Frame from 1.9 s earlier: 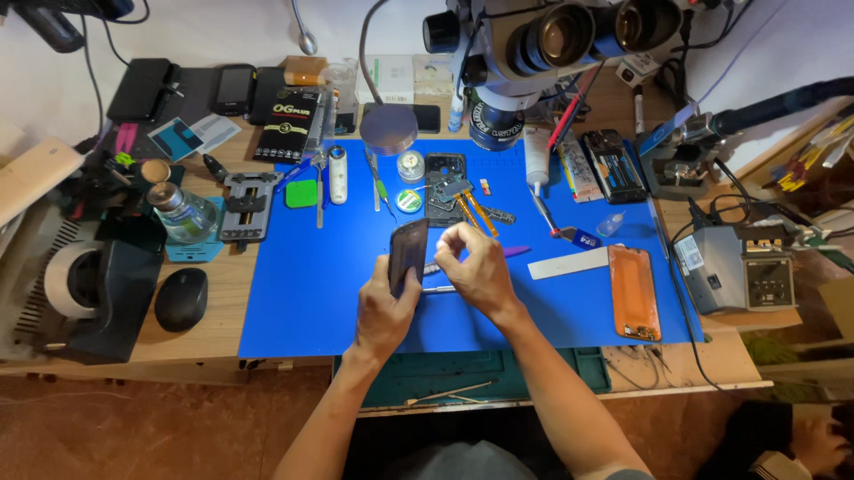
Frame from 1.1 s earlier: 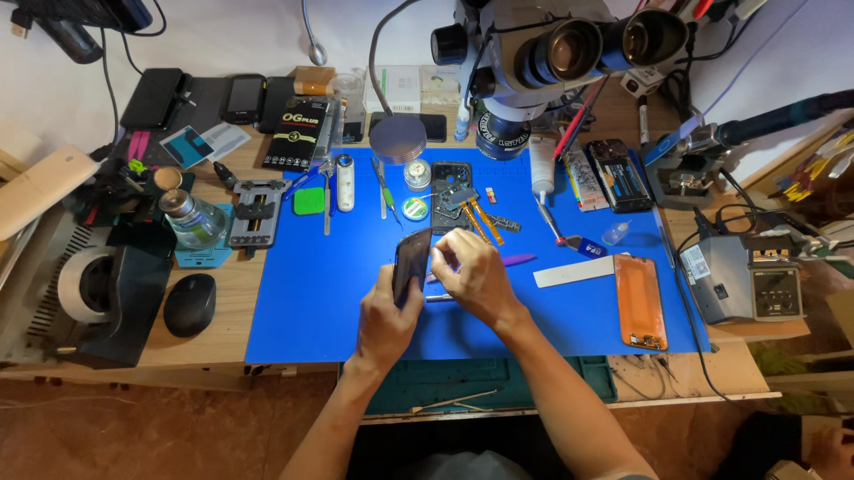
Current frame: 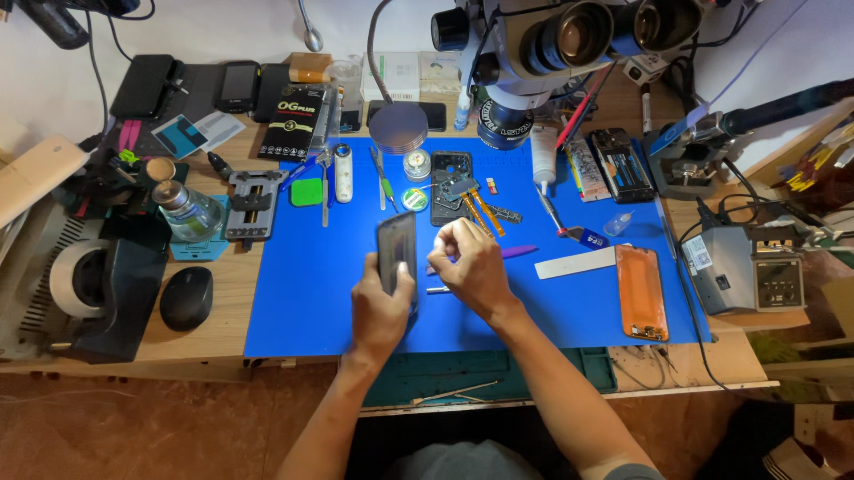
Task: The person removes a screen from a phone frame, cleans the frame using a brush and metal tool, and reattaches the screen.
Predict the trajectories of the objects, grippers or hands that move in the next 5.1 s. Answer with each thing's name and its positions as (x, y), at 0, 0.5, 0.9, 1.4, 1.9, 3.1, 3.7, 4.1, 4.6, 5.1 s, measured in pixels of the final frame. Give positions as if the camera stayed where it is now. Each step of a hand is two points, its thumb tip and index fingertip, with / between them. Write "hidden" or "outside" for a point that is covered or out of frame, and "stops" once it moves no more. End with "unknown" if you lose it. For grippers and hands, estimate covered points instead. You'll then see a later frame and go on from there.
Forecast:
gray phone frame: (398, 259) (404, 265) (408, 271) (385, 263) (393, 273) (400, 274) (381, 266) (360, 260) (352, 260) (382, 265)
purple toothbrush: (515, 252) (515, 252) (515, 252) (455, 259) (455, 232) (438, 247) (454, 249) (435, 275) (455, 245) (467, 265)
silver metal craft knife: (440, 289) (440, 289) (440, 289) (440, 289) (440, 289) (440, 289) (440, 289) (440, 289) (440, 289) (481, 239)
left hand: (404, 268)/(395, 265) (417, 264)/(409, 244) (420, 270)/(413, 247) (400, 257)/(395, 243) (405, 265)/(404, 252) (410, 267)/(409, 254) (394, 256)/(390, 249) (375, 248)/(368, 246) (371, 252)/(362, 241) (397, 257)/(392, 248)
right hand: (437, 244)/(441, 250) (446, 251)/(447, 227) (436, 225)/(436, 238) (465, 260)/(468, 253) (467, 236)/(463, 238) (453, 247)/(449, 247) (469, 249)/(467, 247) (455, 276)/(454, 274) (474, 252)/(474, 246) (505, 247)/(504, 237)

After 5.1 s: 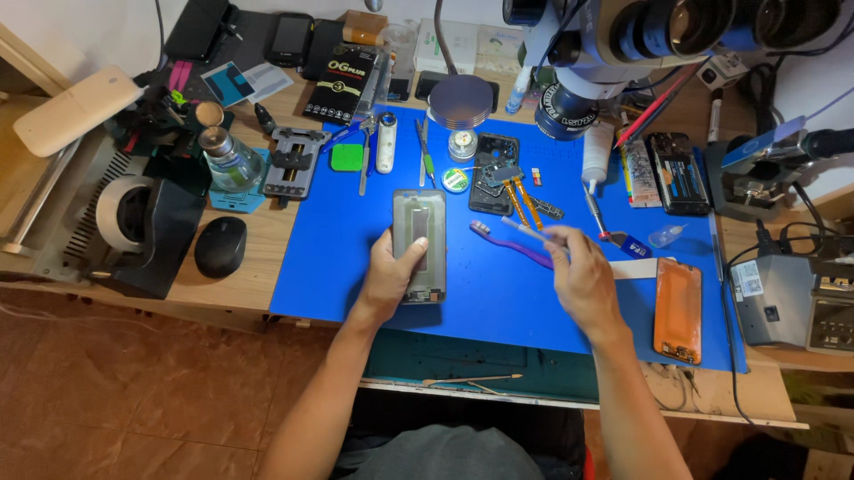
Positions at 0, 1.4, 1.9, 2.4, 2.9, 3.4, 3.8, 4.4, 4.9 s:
gray phone frame: (419, 245) (434, 250) stops
silver metal craft knife: (536, 235) (490, 222) (485, 223) (476, 232) (468, 239) (483, 235) (487, 231) (488, 235) (492, 235)
left hand: (435, 239)/(431, 229) (442, 251)/(435, 230) stops
right hand: (546, 245)/(546, 234) (470, 218)/(465, 201) (469, 218)/(462, 204) (475, 220)/(464, 207) (473, 221)/(464, 210) (472, 228)/(461, 218) (470, 225)/(459, 214) (465, 236)/(454, 226) (464, 240)/(456, 230)

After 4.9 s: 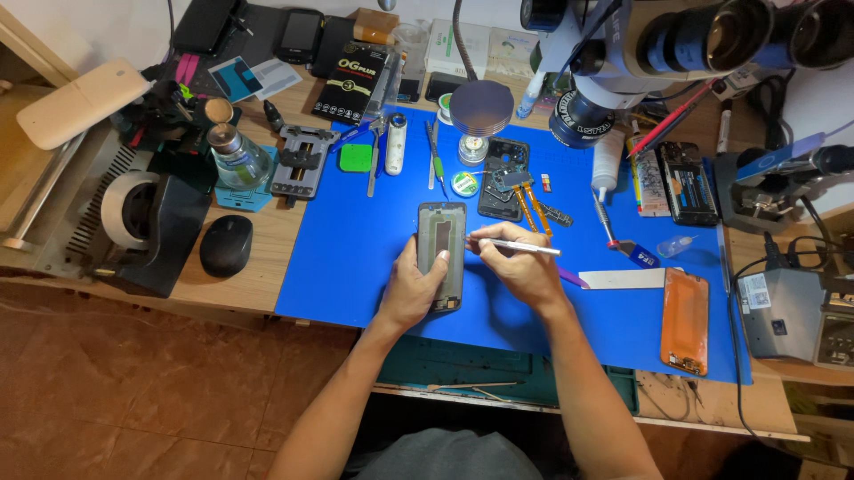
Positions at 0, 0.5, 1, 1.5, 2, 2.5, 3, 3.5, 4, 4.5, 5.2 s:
gray phone frame: (440, 255) (439, 255) (433, 257) (435, 264) (421, 276) (414, 269) (384, 246) (424, 272) (451, 275) (433, 252) (429, 250)
purple toothbrush: (568, 276) (568, 276) (568, 276) (539, 253) (521, 260) (543, 238) (499, 348) (517, 258) (531, 281) stops
silver metal craft knife: (516, 245) (515, 247) (561, 245) (582, 266) (611, 296) stops
left hand: (449, 254)/(445, 238) (447, 252)/(442, 239) (446, 254)/(441, 240) (455, 262)/(453, 241) (424, 267)/(437, 255) (430, 266)/(431, 248) (400, 233)/(386, 213) (428, 260)/(436, 247) (448, 267)/(447, 246) (439, 241)/(432, 228) (435, 242)/(425, 236)
right hand: (474, 244)/(465, 235) (479, 248)/(467, 240) (565, 261)/(564, 252) (537, 252)/(538, 248) (517, 259)/(513, 260) (542, 242)/(536, 246) (503, 342)/(504, 344) (518, 257)/(511, 264) (495, 262)/(498, 240) (496, 250)/(501, 257) (425, 283)/(461, 235)

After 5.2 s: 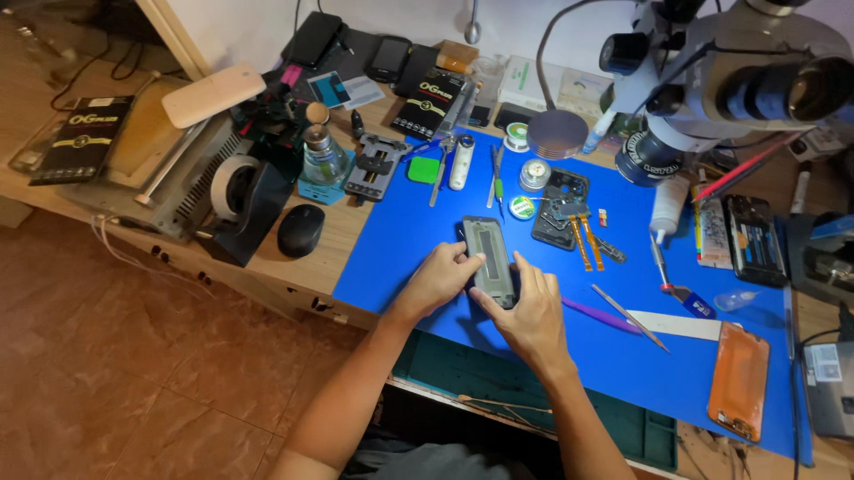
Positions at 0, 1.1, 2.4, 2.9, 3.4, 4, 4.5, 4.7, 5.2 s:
gray phone frame: (488, 261) (360, 252) (550, 292) stops
black OG Plus box: (83, 140) (5, 158) (474, 215) (510, 231) (511, 236) (512, 236) (501, 224) (491, 224) (476, 234)
left hand: (491, 257)/(480, 251) (96, 112)/(60, 98) (466, 206)/(452, 193) (503, 219)/(489, 210) (501, 226)/(490, 211) (497, 225)/(486, 209) (521, 251)/(475, 181) (513, 250)/(480, 182) (494, 266)/(521, 206)
right hand: (476, 294)/(516, 255) (415, 235)/(422, 210) (485, 222)/(482, 211) (511, 243)/(509, 229) (513, 244)/(512, 234) (504, 246)/(509, 243) (494, 244)/(499, 239) (493, 274)/(495, 253) (524, 255)/(508, 246)

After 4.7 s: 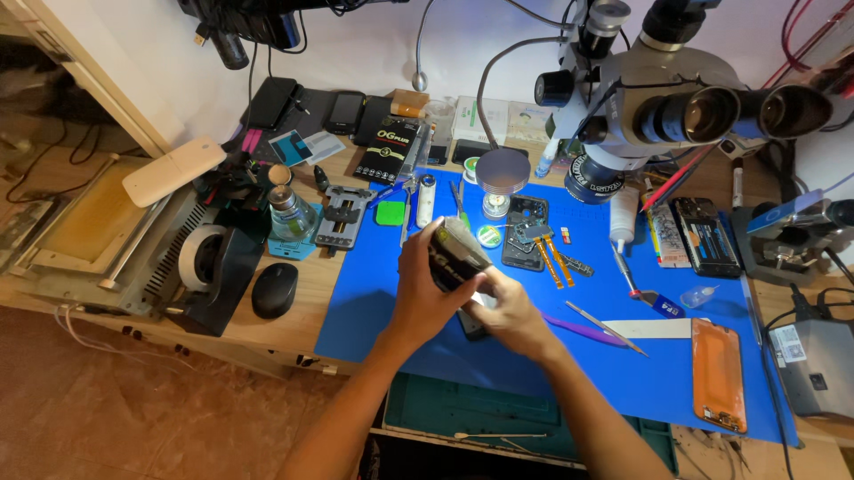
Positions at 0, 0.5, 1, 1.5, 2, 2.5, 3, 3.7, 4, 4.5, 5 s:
gray phone frame: (471, 324) (471, 324) (471, 324) (471, 324) (471, 324) (471, 324) (471, 324) (471, 324) (471, 324) (471, 324) (514, 300)
black OG Plus box: (454, 259) (440, 270) (438, 273) (394, 237) (395, 136) (400, 135) (356, 105) (355, 128) stops
phone screen with gold back and black printed front: hidden (507, 274) (519, 268) (533, 257) (539, 274) (555, 282) (548, 295) (523, 272) (471, 282) (513, 281) (570, 297)
left hand: (480, 279)/(438, 219) (466, 296)/(481, 237) (463, 302)/(485, 239) (414, 270)/(416, 204) (416, 149)/(375, 137) (408, 165)/(388, 137) (378, 128)/(340, 100) (460, 251)/(475, 262) (468, 283)/(469, 268) (463, 286)/(464, 266) (494, 290)/(450, 254)
right hand: (465, 304)/(465, 283) (490, 282)/(475, 275) (524, 264)/(521, 277) (573, 261)/(564, 262) (580, 282)/(569, 274) (597, 290)/(586, 281) (590, 299)/(582, 292) (540, 298)/(544, 289) (477, 336)/(471, 310) (518, 283)/(514, 278) (584, 301)/(579, 290)

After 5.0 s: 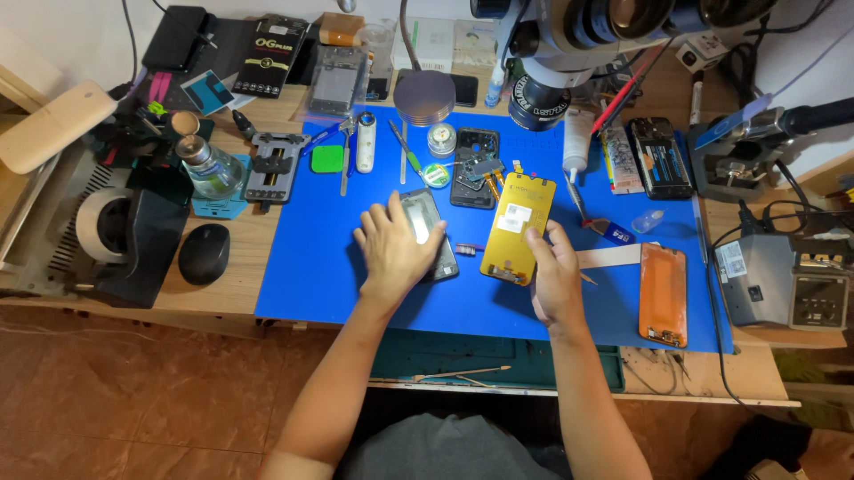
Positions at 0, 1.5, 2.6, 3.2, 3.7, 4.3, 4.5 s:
gray phone frame: (427, 233) (390, 228) (428, 231) (441, 259) (442, 261) (420, 235) (425, 233)
phone screen with gold back and black printed front: (518, 228) (502, 225) (471, 225) (490, 217) (499, 215) (481, 223) (465, 230)
left hand: (442, 228)/(393, 194) (349, 207)/(377, 200) (416, 221)/(434, 207) (425, 240)/(471, 239) (424, 240)/(469, 240) (405, 228)/(427, 210) (414, 224)/(427, 206)
right hand: (531, 231)/(527, 220) (528, 231)/(512, 207) (462, 252)/(477, 217) (509, 218)/(486, 213) (517, 215)/(497, 212) (475, 245)/(485, 223) (453, 259)/(470, 226)

